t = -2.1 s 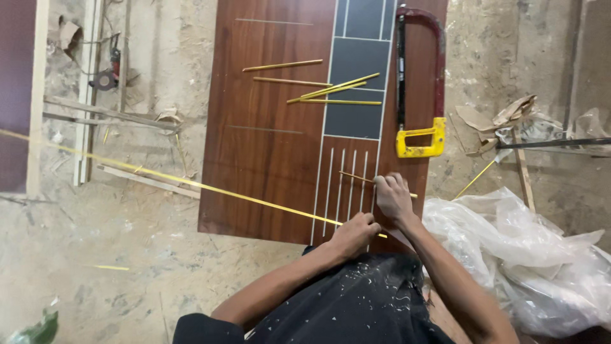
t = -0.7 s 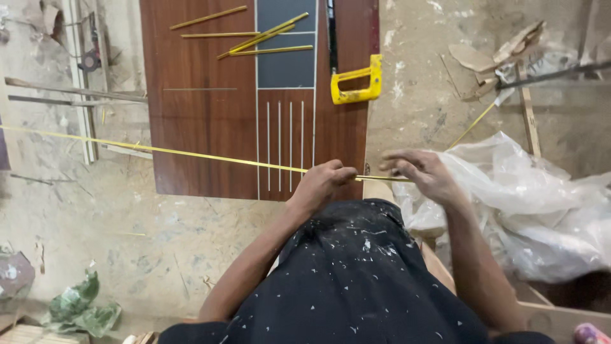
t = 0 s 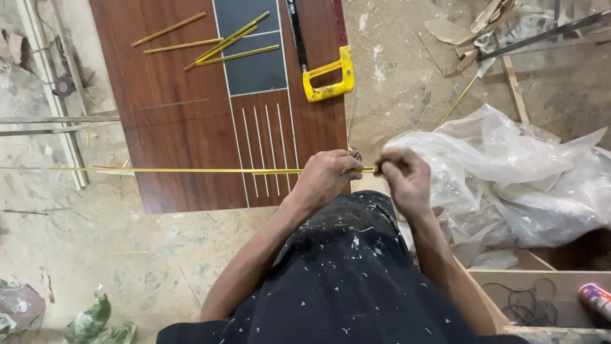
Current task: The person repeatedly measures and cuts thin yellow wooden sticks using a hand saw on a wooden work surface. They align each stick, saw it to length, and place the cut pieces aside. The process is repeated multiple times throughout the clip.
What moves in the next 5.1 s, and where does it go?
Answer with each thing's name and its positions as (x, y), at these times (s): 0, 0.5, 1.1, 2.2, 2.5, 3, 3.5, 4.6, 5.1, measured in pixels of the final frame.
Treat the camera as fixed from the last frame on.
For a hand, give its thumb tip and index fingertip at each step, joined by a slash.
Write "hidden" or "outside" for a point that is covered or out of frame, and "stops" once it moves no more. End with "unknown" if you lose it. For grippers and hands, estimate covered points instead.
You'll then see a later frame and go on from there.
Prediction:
long thin yellow strip: (191, 170) (205, 168) (200, 171) (191, 161) (213, 157) (229, 150) (239, 152) (214, 165) (192, 160)
red hacksaw with yellow handle: (321, 43) (321, 43) (321, 43) (321, 43) (321, 43) (321, 43) (321, 43) (312, 12) (400, 18)
short yellow stick: (313, 172) (317, 172) (325, 172) (365, 159) (378, 160) (395, 153) (394, 157) (269, 132) (269, 132)
left hand: (360, 174)/(361, 167) (367, 175)/(370, 168) (375, 174)/(372, 167) (347, 164)/(352, 162) (356, 166)/(362, 161) (326, 159)/(319, 151) (328, 159)/(320, 157) (336, 175)/(329, 172) (322, 156)/(316, 155)
right hand: (384, 161)/(381, 153) (381, 177)/(382, 173) (391, 175)/(396, 173) (438, 158)/(436, 150) (376, 169)/(373, 155) (393, 159)/(390, 150) (393, 162)/(389, 153) (330, 66)/(340, 56) (425, 98)/(424, 60)

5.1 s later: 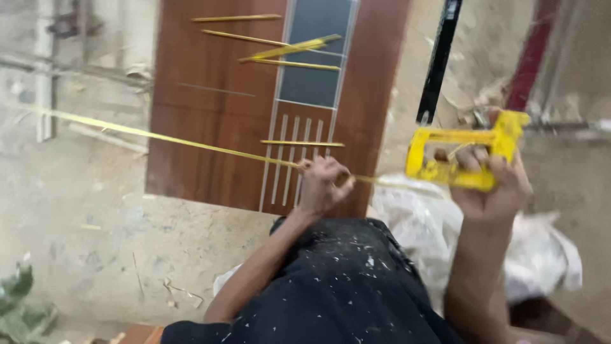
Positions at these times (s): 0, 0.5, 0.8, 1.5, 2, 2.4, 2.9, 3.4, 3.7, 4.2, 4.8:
long thin yellow strip: (224, 151) (301, 140) (301, 141) (273, 146) (270, 156) (280, 156) (281, 158) (282, 160) (284, 161) (284, 158) (280, 156)
red hacksaw with yellow handle: (482, 86) (447, 154) (433, 156) (477, 212) (415, 209) (397, 202) (395, 200) (394, 199) (396, 196) (405, 159) (401, 176)
left hand: (355, 181)/(348, 178) (400, 160)/(391, 155) (401, 164)/(393, 158) (377, 172)/(373, 166) (366, 181)/(371, 179) (377, 179)/(379, 177) (374, 183)/(376, 179) (373, 184)/(376, 179) (377, 180)/(380, 175) stops
right hand: (488, 160)/(488, 126) (401, 237)/(416, 221) (394, 237)/(412, 220) (439, 324)/(451, 293) (402, 287)/(407, 290) (388, 277)/(388, 271) (381, 270)/(393, 255) (380, 263)/(387, 256) (384, 260)/(387, 255) (390, 215)/(392, 213) (389, 227)/(393, 219)

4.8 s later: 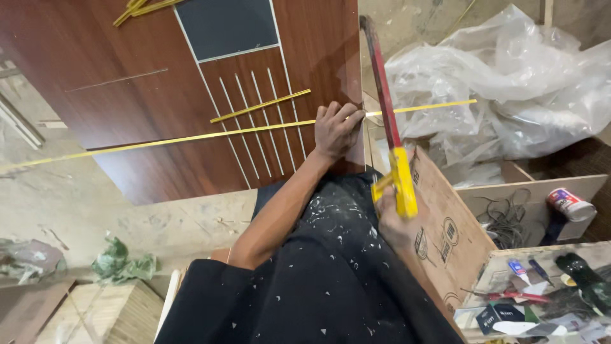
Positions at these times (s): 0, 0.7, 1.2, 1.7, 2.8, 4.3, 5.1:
long thin yellow strip: (239, 132) (227, 116) (218, 118) (215, 110) (214, 112) (91, 184) (102, 164)
red hacksaw with yellow handle: (388, 119) (381, 84) (383, 117) (377, 103) (383, 91) outside outside
short yellow stick: (261, 106) (261, 106) (261, 106) (261, 106) (261, 106) (261, 106) (245, 100)
short yellow stick: hidden hidden hidden hidden hidden (369, 117) (185, 34)
left hand: (365, 114)/(368, 106) (365, 97)/(364, 91) (364, 98)/(364, 92) (363, 102)/(367, 93) (361, 105)/(365, 97) (353, 128)/(356, 121) (302, 153)/(306, 145)
right hand: (387, 175)/(390, 164) (374, 146)/(381, 143) (379, 167)/(383, 151) (379, 169)/(381, 153) (377, 152)/(380, 143) (367, 141)/(359, 119) (234, 94)/(221, 74)

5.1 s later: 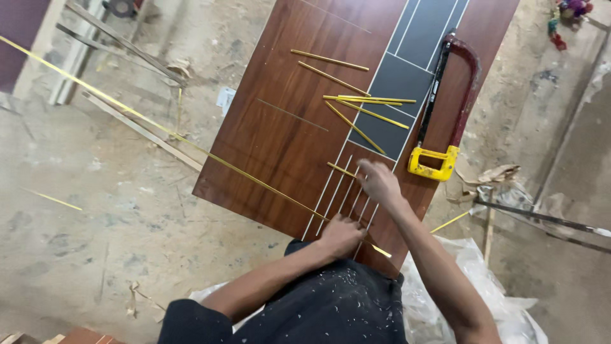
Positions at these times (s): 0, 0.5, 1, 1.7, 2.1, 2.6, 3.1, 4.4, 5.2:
long thin yellow strip: (200, 149) (232, 155) (270, 161) (285, 173) (304, 175) (338, 198) (326, 199) (293, 173) (301, 178)
short yellow stick: (355, 177) (392, 203) (383, 231) (373, 225) (393, 220) (399, 225) (396, 227) (441, 256) (449, 259)
left hand: (359, 238)/(363, 235) (358, 221)/(363, 218) (370, 226)/(380, 208) (383, 237)/(383, 236) (405, 228)/(407, 226) (431, 240)/(432, 238) (427, 243)/(427, 239) (391, 233)/(389, 225) (397, 234)/(391, 230)
right hand: (355, 169)/(355, 154) (396, 217)/(395, 209) (400, 243)/(396, 234) (427, 225)/(405, 219) (429, 234)/(429, 231) (434, 245)/(441, 245) (432, 247)/(440, 248) (419, 249)/(416, 241) (430, 255)/(428, 246)

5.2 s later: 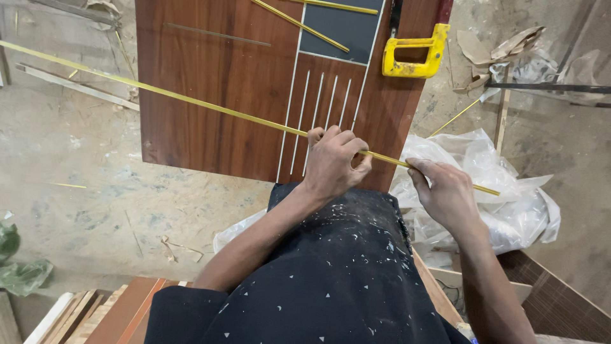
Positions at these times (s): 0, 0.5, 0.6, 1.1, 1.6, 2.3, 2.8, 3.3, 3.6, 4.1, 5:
long thin yellow strip: (248, 118) (196, 120) (189, 120) (214, 104) (280, 88) (303, 95) (289, 100) (287, 112) (289, 113) (293, 117) (300, 117)
red hacksaw with yellow handle: (418, 31) (418, 31) (418, 31) outside (451, 115) (443, 126) (460, 170) (454, 185) (435, 179) (428, 176) (427, 176)
short yellow stick: (432, 173) (360, 113) (339, 112) stops
left hand: (369, 157)/(363, 155) (347, 177)/(343, 173) (345, 176)/(341, 173) (350, 147)/(345, 144) (392, 116)/(387, 111) (415, 126)/(414, 120) (402, 130)/(399, 126) (394, 140)/(402, 135) (387, 143)/(394, 138) (388, 146)/(392, 142) (395, 144)/(400, 140)
right hand: (412, 172)/(409, 162) (342, 105)/(338, 97) (362, 78)/(371, 66) (491, 17)/(479, 6) (418, 234)/(432, 194) (394, 230)/(406, 206) (426, 286)/(428, 272) (427, 260)/(421, 272) (414, 249)/(417, 243) (413, 243)/(417, 234) (412, 245)/(416, 237)

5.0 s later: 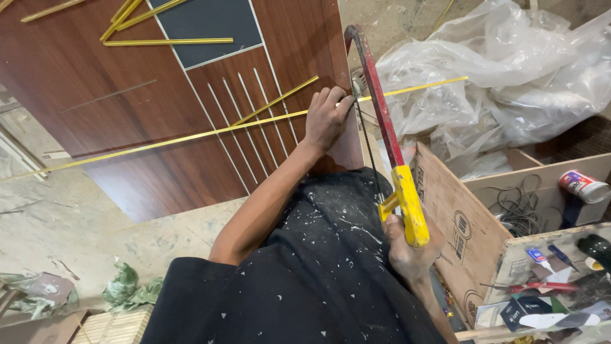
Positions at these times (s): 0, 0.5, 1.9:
long thin yellow strip: (234, 128) (236, 127) (214, 130)
red hacksaw with yellow handle: (384, 139) (384, 138) (368, 99)
right hand: (393, 217)/(398, 205) (396, 212)/(397, 207) (366, 157)/(376, 137)

